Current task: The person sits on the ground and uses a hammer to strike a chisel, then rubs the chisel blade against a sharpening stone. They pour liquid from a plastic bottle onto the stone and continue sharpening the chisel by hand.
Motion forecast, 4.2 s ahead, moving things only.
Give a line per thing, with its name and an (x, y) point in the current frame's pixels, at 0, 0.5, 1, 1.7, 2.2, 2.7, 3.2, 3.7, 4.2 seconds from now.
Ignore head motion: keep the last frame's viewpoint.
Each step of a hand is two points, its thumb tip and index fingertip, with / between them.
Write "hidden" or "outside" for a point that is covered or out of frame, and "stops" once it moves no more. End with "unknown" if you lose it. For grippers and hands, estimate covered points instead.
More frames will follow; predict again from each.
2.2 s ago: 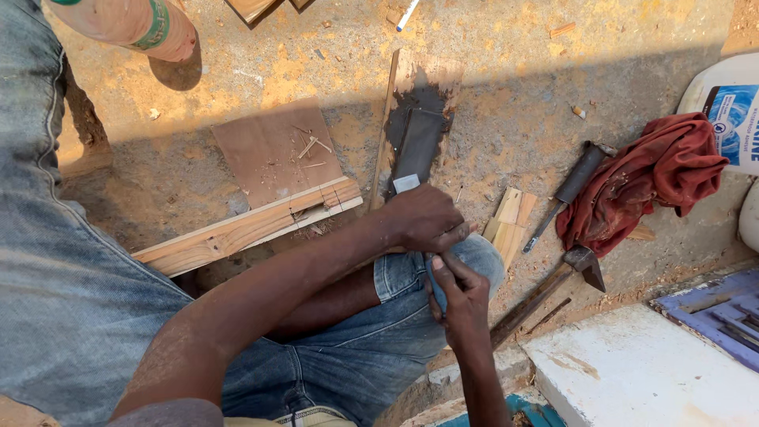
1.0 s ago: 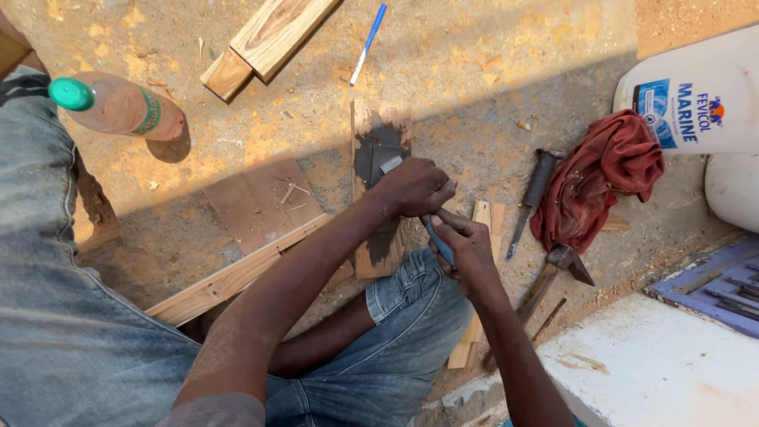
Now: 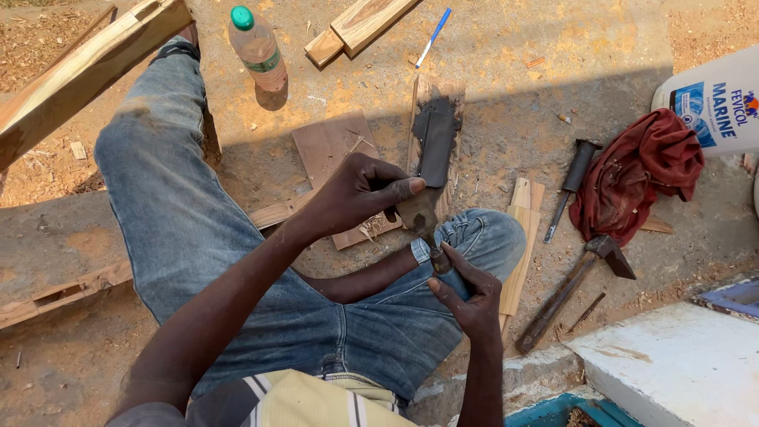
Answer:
wide chisel with blue handle: (432, 243) (478, 239) (495, 207) (485, 239) (468, 227) (471, 241) (474, 245) (475, 247) (463, 245)
left hand: (412, 191)/(416, 198) (430, 201)/(414, 146) (482, 341)/(520, 303) (568, 385)/(636, 335) (487, 239)/(482, 231) (478, 212)/(491, 221) (479, 208)/(497, 222) (482, 222)/(489, 218) (468, 208)/(487, 218)
right hand: (430, 284)/(445, 247) (477, 271)/(470, 243) (481, 229)/(472, 228) (448, 254)/(444, 250) (433, 259)/(436, 243) (427, 261)/(431, 233) (426, 266)/(426, 241) (433, 271)/(429, 245) (426, 270)/(422, 248)

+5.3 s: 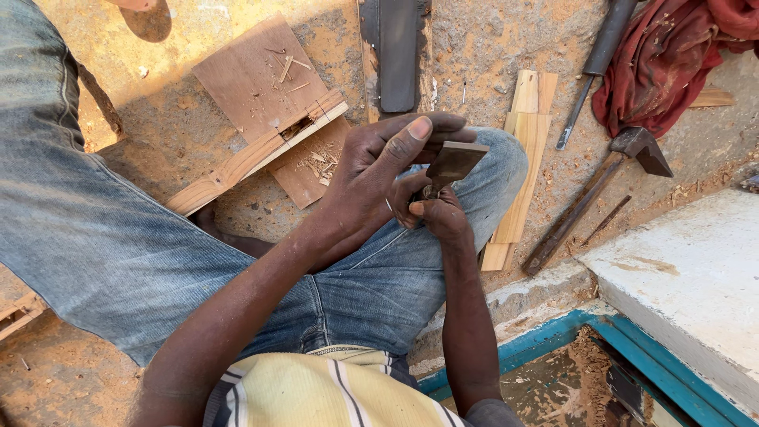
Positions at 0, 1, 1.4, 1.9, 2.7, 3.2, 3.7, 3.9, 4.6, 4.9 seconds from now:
wide chisel with blue handle: (441, 178) (429, 150) (425, 126) (409, 132) (417, 109) (419, 102) (424, 107) (422, 136) (423, 113) (448, 113)
plastic bottle with green cap: (136, 4) (232, 12) (267, 15) (289, 3) (285, 18) outside (108, 22) (81, 37) stops
right hand: (420, 209)/(406, 212) (412, 171)/(403, 167) (416, 158)/(423, 115) (408, 165)/(418, 126) (422, 149)/(425, 114) (425, 135)/(427, 101) (429, 132)/(435, 99) (427, 161)/(431, 129) (443, 119)/(423, 121) (461, 132)/(455, 139)

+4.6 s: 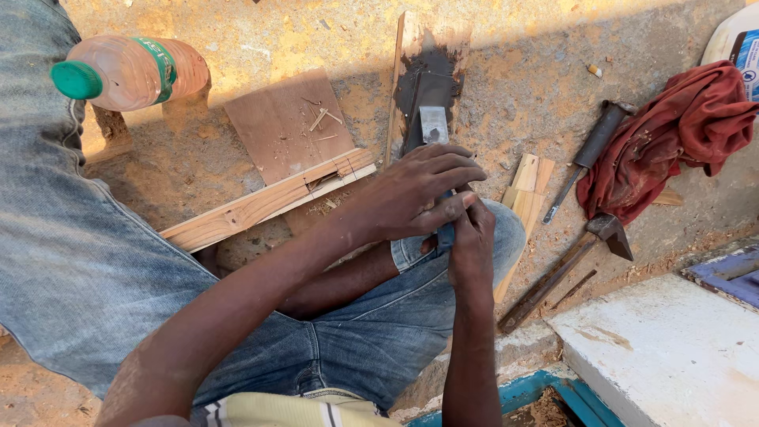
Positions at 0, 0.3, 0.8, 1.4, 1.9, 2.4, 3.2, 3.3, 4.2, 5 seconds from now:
wide chisel with blue handle: (441, 184) (460, 183) (479, 167) (464, 207) (496, 158) (497, 142) (471, 222) (472, 214) (449, 246) (470, 184)
left hand: (470, 200)/(480, 175) (496, 193)/(494, 189) (518, 148)/(486, 163) (511, 175)/(484, 190) (526, 150)/(504, 146) (514, 184)/(516, 136) (508, 183)/(487, 195) (507, 181)/(483, 193) (492, 206)/(468, 214) (517, 155)/(487, 166)
right hand: (458, 192)/(438, 188) (471, 204)/(463, 208) (490, 182)/(479, 172) (473, 216)/(465, 205) (505, 173)/(505, 151) (517, 159)/(529, 136) (481, 236)/(488, 216) (481, 230)/(489, 212) (458, 250)/(469, 229) (469, 199)/(479, 179)

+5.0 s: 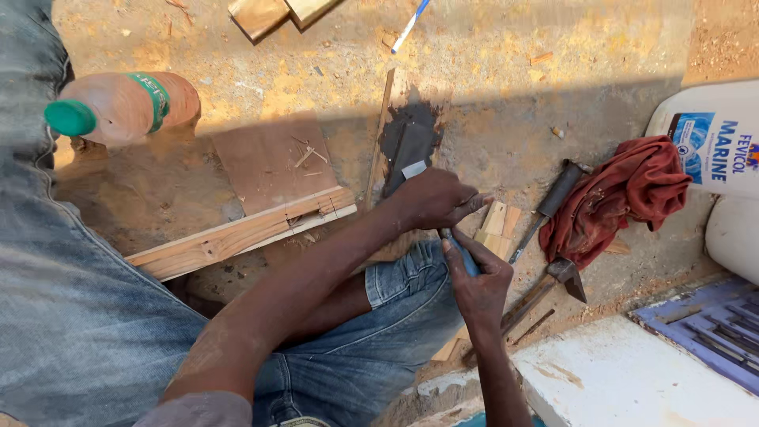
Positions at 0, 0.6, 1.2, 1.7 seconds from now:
wide chisel with blue handle: (444, 228) (418, 280) (440, 224) (456, 207)
left hand: (487, 205)/(460, 210) (462, 246)/(439, 249) (477, 206)/(454, 212) (493, 194)/(469, 201)
right hand: (442, 243)/(452, 224) (428, 286)/(438, 268) (444, 253)/(452, 238) (458, 242)/(466, 227)

